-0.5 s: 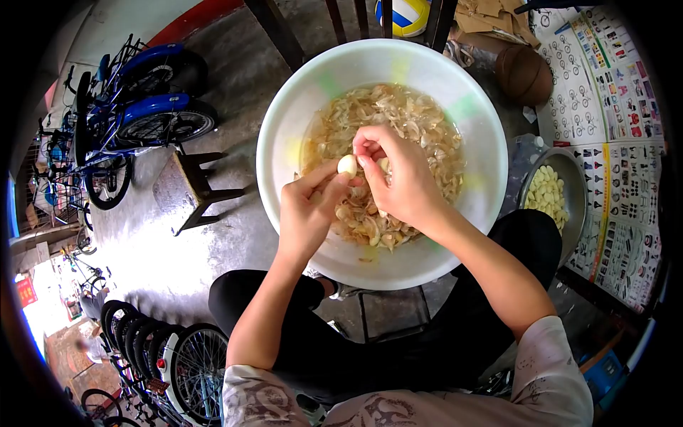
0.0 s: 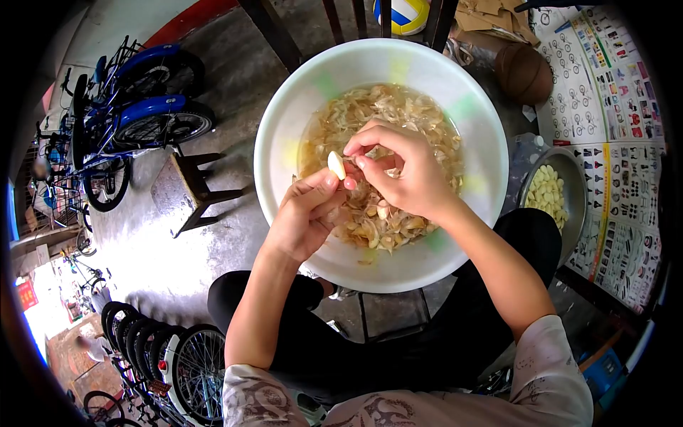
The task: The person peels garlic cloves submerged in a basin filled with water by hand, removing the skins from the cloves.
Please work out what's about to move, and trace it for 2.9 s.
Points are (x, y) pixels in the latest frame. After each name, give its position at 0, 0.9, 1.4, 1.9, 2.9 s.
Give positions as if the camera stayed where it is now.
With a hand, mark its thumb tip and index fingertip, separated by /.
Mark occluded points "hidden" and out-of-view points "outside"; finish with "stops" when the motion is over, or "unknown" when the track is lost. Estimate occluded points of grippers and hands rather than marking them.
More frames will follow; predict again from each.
left hand: (332, 174)/(350, 184) (336, 162)/(343, 153) (335, 167)/(356, 165) (348, 177)/(351, 166) (346, 182)/(334, 167)
right hand: (360, 160)/(351, 150) (356, 151)/(349, 142) (364, 154)/(352, 138) (356, 173)/(354, 165) (361, 177)/(364, 178)

